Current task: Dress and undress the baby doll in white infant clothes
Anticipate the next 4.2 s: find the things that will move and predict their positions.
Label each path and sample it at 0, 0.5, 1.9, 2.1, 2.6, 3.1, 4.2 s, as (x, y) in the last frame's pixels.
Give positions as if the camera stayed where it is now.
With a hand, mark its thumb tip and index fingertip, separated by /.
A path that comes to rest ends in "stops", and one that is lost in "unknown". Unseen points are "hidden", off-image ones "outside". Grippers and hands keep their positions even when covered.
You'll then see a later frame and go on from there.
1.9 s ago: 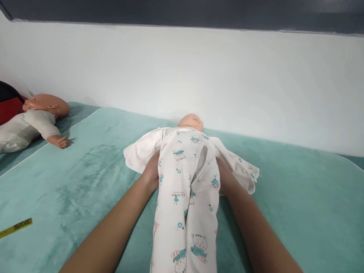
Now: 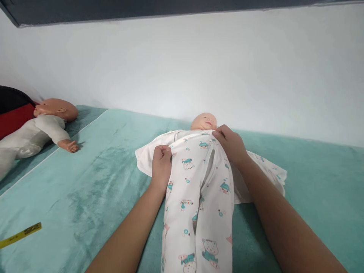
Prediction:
baby doll in printed outfit: (200, 157) (200, 157) (198, 178) (199, 187) stops
white printed baby pants: (199, 197) (198, 197) (199, 218) (199, 232) outside (194, 257) outside
left hand: (169, 149)/(170, 151) (179, 148)/(177, 152) (167, 190)/(174, 177) (155, 247)/(167, 230) outside outside outside
right hand: (214, 134)/(217, 139) (210, 137)/(210, 138) outside outside outside outside outside

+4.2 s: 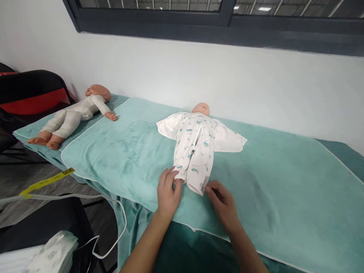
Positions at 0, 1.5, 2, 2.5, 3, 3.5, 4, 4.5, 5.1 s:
white printed baby shirt: (198, 125) (198, 125) (198, 125) (198, 125) (198, 125) (197, 132) (198, 134) (197, 135) (197, 137)
left hand: (177, 179)/(180, 173) (182, 184)/(192, 181) (174, 153)/(177, 145) (183, 143)/(187, 138) (181, 142)/(182, 143) (168, 137)/(172, 136) (166, 135)/(162, 129) (166, 133)/(162, 127) (208, 137)/(212, 140)
right hand: (207, 189)/(206, 194) (208, 189)/(209, 197) (216, 155)/(211, 148) (212, 150)/(209, 153) (212, 153)/(209, 154) (227, 149)/(221, 148) (237, 142)/(238, 145) (220, 116)/(216, 125) (211, 123)/(210, 130)

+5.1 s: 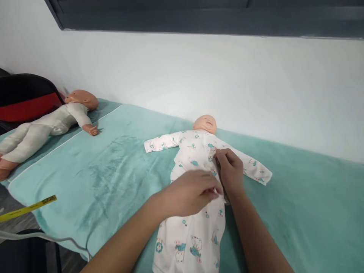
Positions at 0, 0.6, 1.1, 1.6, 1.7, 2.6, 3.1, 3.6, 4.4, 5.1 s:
white printed baby shirt: (199, 158) (201, 162) (201, 165) stops
left hand: (213, 186)/(221, 194) (204, 133)/(203, 135) (199, 127)/(200, 130) (206, 132)/(207, 132) (206, 131)/(206, 132) (206, 132)/(205, 131) (207, 131)/(204, 131) (206, 135)/(204, 130) (200, 132)/(204, 130) (205, 135)/(207, 135)
right hand: (217, 151)/(217, 162) (212, 153)/(208, 149) (206, 135)/(208, 141) (206, 132)/(207, 133) (207, 133)/(208, 132) (205, 136)/(208, 133) (204, 137)/(207, 133) (205, 139)/(206, 133) (211, 131)/(212, 133) (212, 134)/(211, 137)

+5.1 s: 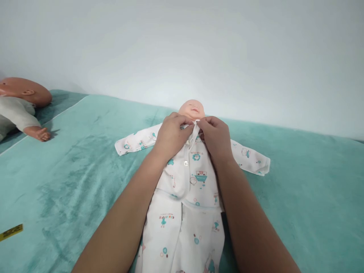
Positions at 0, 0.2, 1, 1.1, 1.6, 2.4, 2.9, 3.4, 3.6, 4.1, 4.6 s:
left hand: (191, 127)/(194, 127) (189, 126)/(192, 127) (191, 121)/(191, 123) (192, 122)/(191, 122) (190, 120)/(189, 120) (190, 120)/(189, 120) (191, 122)/(189, 123) (191, 122)/(189, 121) (193, 126)/(190, 120) stops
right hand: (199, 125)/(200, 129) (200, 126)/(200, 128) (196, 122)/(196, 125) (197, 122)/(196, 124) (198, 121)/(197, 122) (196, 123)/(198, 122) (192, 126)/(195, 125) (191, 129)/(192, 128) (192, 132)/(195, 130) (187, 135)/(193, 129) (193, 126)/(195, 120)

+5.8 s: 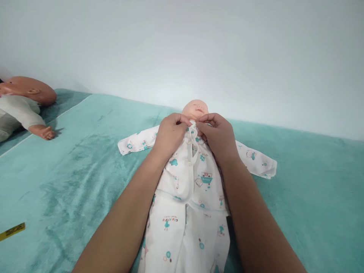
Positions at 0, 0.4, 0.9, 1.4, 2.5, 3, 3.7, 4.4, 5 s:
left hand: (186, 126)/(193, 126) (187, 124)/(193, 123) (181, 142)/(189, 140) (193, 146)/(191, 148) (200, 146)/(193, 146) (195, 147)/(190, 145) (195, 147)/(193, 144) (190, 139)/(191, 141) (193, 178)/(188, 175)
right hand: (198, 126)/(200, 123) (201, 122)/(203, 122) (188, 146)/(194, 146) (205, 143)/(208, 146) (194, 154)/(196, 147) (192, 156)/(192, 146) (202, 145)/(198, 143) (201, 143)/(206, 150) (198, 172)/(220, 176)

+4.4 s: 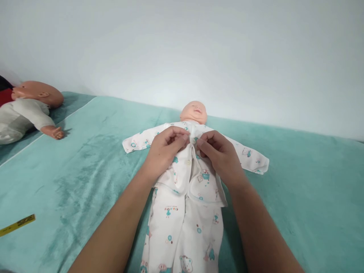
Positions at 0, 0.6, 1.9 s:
left hand: (189, 137)/(190, 139) (191, 171)/(187, 169) (194, 164)/(188, 162)
right hand: (198, 140)/(202, 146) (195, 166)/(215, 169) (195, 156)/(198, 169)

